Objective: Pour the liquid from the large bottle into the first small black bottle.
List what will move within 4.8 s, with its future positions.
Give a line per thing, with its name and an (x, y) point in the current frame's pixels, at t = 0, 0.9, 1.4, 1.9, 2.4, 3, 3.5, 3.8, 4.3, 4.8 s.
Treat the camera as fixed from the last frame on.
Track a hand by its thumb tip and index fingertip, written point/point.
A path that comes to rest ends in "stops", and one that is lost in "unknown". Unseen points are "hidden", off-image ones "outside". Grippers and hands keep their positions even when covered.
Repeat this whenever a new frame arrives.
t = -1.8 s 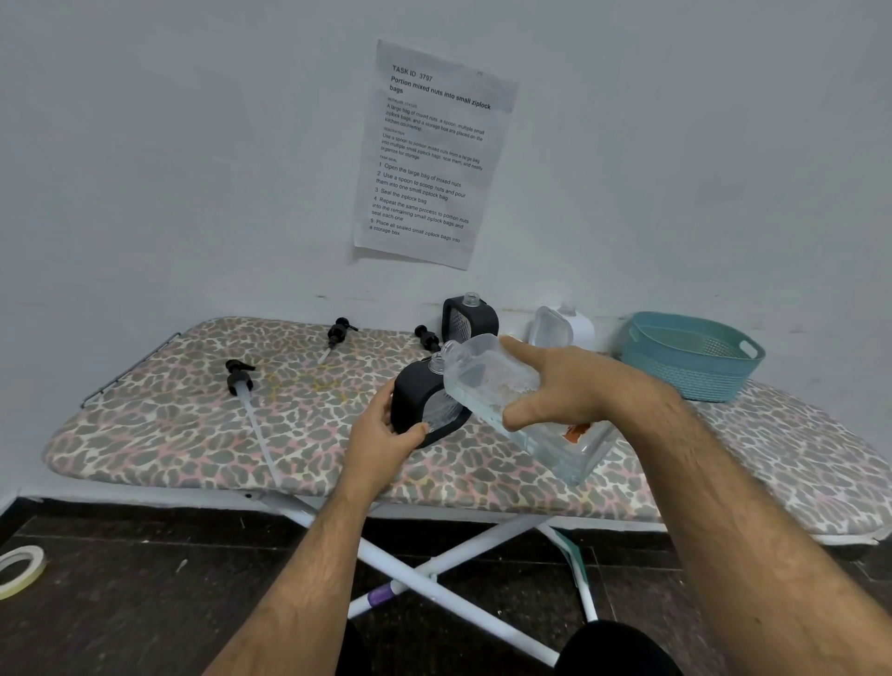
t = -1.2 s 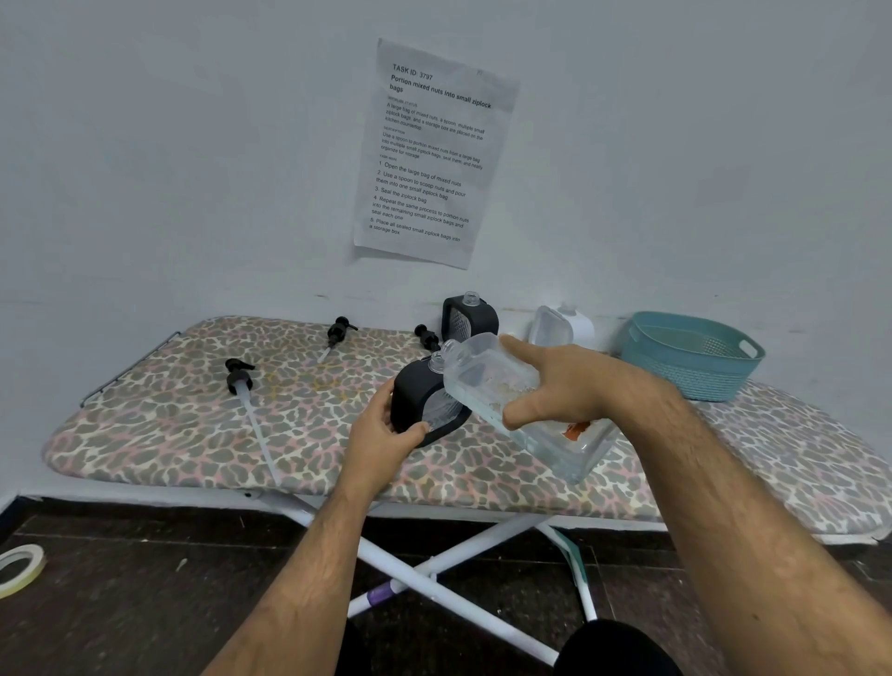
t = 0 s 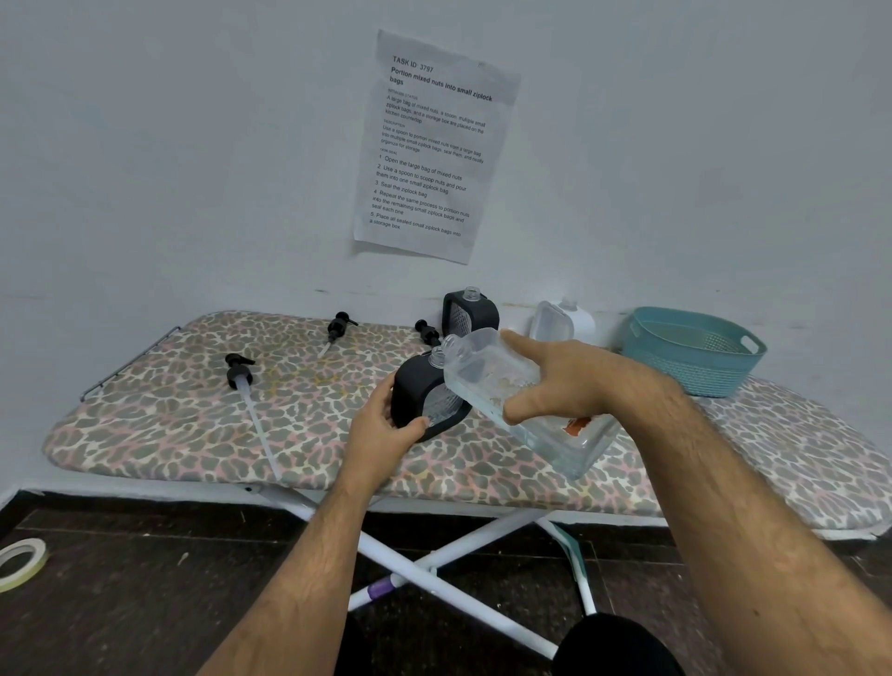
large clear plastic bottle: (527, 401) (520, 412) (512, 420) (528, 393) (547, 392) (614, 374) (646, 370) stops
right hand: (503, 410)/(498, 324) (508, 426)/(504, 335) (499, 443)/(507, 342) (492, 427)/(565, 334) (514, 421)/(580, 361) (577, 389)/(646, 358) (608, 382)/(677, 357) (605, 389)/(683, 357) (590, 389)/(641, 362) (464, 394)/(488, 358)

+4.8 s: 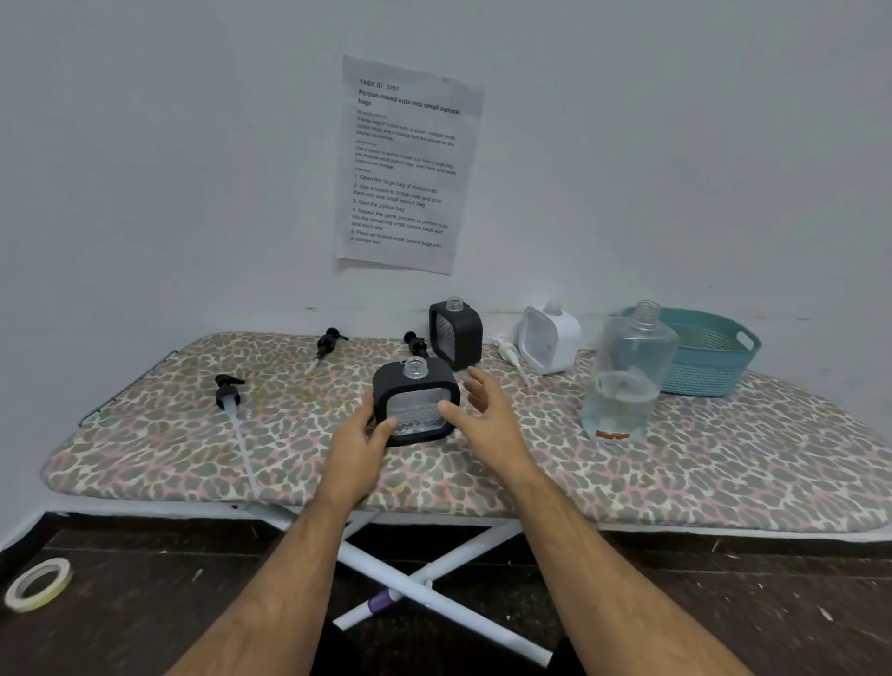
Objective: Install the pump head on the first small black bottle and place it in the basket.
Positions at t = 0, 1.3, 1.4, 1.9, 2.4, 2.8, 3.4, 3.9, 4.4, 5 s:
black pump head: (328, 343) (332, 338) (333, 339) (330, 338) (361, 311) (353, 263) (394, 290) (416, 337) (419, 351) (419, 350)
left hand: (392, 418)/(382, 388) (329, 324)/(329, 331) (331, 325)/(323, 331) (342, 340)/(326, 355) (368, 304)/(369, 318) (359, 254)/(357, 256) (402, 293)/(395, 283) (427, 345)/(414, 328) (426, 368)/(416, 346) (435, 364)/(425, 353)
right hand: (437, 405)/(463, 368) (449, 376)/(434, 390) (451, 378)/(433, 391) (450, 377)/(435, 391) (449, 377)/(434, 395) (449, 376)/(436, 380) (448, 375)/(433, 380) (447, 375)/(434, 376) (447, 376)/(433, 375) (445, 376)/(440, 366)

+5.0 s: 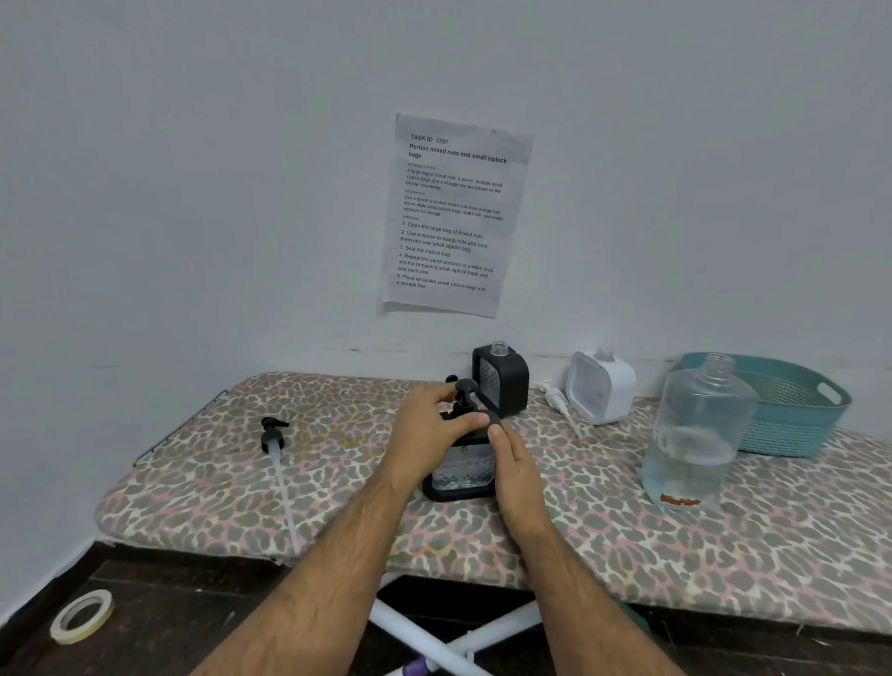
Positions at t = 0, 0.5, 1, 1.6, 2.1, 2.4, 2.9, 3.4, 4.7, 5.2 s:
small black square bottle: (463, 459) (468, 458) (465, 458) (469, 458) (471, 458) (470, 459) (462, 458) (464, 458) (459, 456) (480, 450)
black pump head: (464, 399) (462, 403) (463, 401) (464, 403) (464, 401) (463, 402) (466, 401) (465, 400) (465, 403) (488, 393)
left hand: (483, 415)/(471, 403) (485, 413)/(434, 360) (469, 410)/(416, 359) (484, 412)/(442, 372) (493, 412)/(461, 399) (491, 405)/(461, 405) (477, 418)/(468, 409) (488, 416)/(457, 405) (453, 460)/(433, 412) (459, 450)/(449, 410)
right hand: (492, 428)/(487, 416) (492, 427)/(484, 417) (490, 426)/(488, 418) (490, 428)/(482, 415) (491, 426)/(482, 416) (489, 427)/(480, 417) (492, 424)/(474, 418) (491, 422)/(473, 417) (488, 418)/(471, 430) (516, 411)/(503, 412)

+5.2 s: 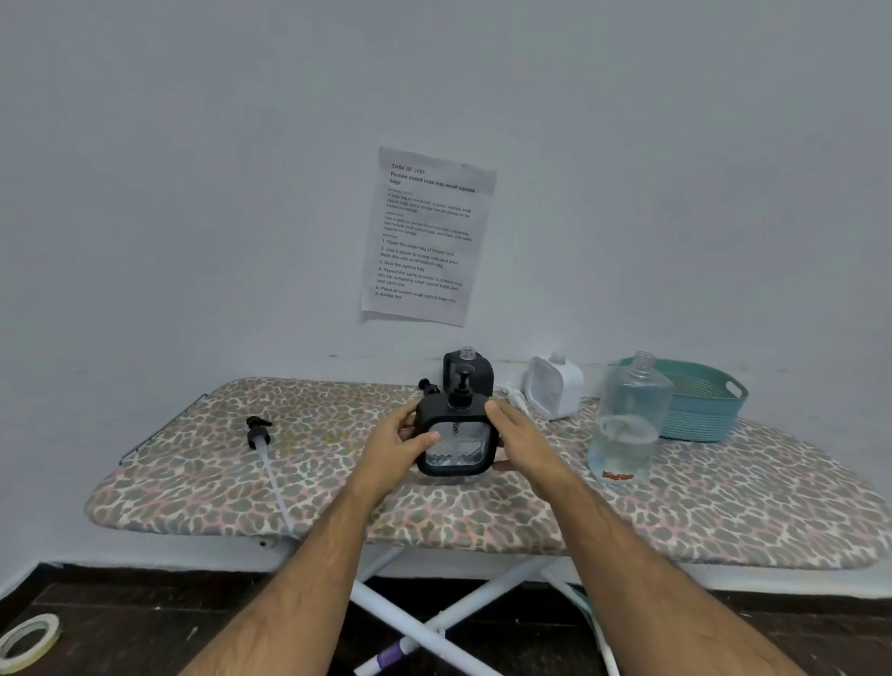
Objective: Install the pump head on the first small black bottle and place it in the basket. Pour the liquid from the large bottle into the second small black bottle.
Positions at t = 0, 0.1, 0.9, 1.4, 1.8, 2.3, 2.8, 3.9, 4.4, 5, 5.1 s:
small black square bottle: (454, 435) (471, 421) (669, 315) (702, 317) (709, 335) (710, 367) (698, 379) stops
black pump head: (461, 386) (476, 370) (675, 256) (710, 268) (718, 295) (717, 334) (702, 352) (709, 359) stops
left hand: (437, 435)/(427, 402) (451, 419)/(444, 389) (639, 305)/(643, 281) (673, 303)/(686, 283) (665, 323)/(663, 320) (658, 387)/(659, 369) (661, 397)/(648, 392) (659, 392)/(652, 369) (635, 353)/(631, 339) (522, 337)/(516, 319) (496, 346)/(489, 327)
right hand: (485, 400)/(474, 403) (500, 391)/(496, 388) (705, 311)/(707, 281) (724, 321)/(735, 302) (716, 337)/(738, 330) (707, 369)/(734, 370) (692, 380)/(722, 386) (692, 377)/(720, 379) (670, 336)/(675, 340) (551, 323)/(563, 315) (526, 341)/(539, 330)

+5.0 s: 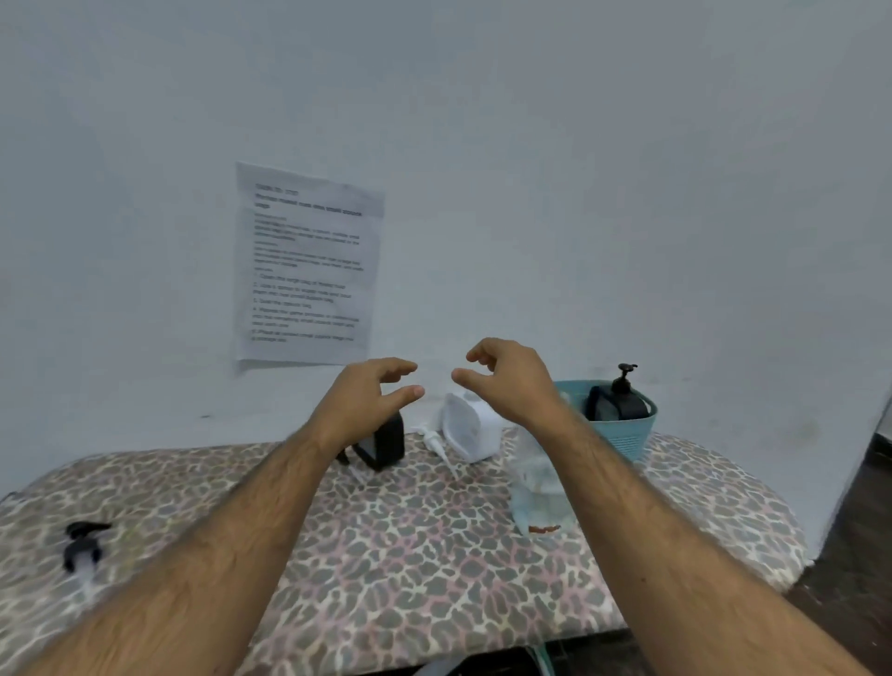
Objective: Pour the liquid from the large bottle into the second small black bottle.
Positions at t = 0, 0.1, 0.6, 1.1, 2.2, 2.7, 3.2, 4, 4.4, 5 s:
large clear plastic bottle: (537, 481) (537, 481) (537, 481) (537, 481) (537, 481) (537, 481) (537, 481) (548, 460) (545, 459) (485, 481)
small black square bottle: (382, 442) (382, 442) (382, 442) (375, 427) (407, 511) (405, 519) stops
left hand: (422, 387)/(416, 364) (394, 399)/(386, 375) (347, 401)/(334, 391) (347, 383)/(353, 419) (394, 521)/(377, 473) (397, 529)/(376, 492) (391, 525)/(372, 489) (391, 533)/(369, 492) (396, 534)/(366, 497) (386, 529)/(373, 499)
right hand: (453, 369)/(467, 356) (427, 391)/(443, 374) (377, 447)/(411, 408) (370, 442)/(388, 422) (436, 527)/(428, 475) (437, 524)/(427, 469) (436, 527)/(431, 481) (497, 480)/(597, 452) (504, 478)/(576, 444) (458, 517)/(509, 434)

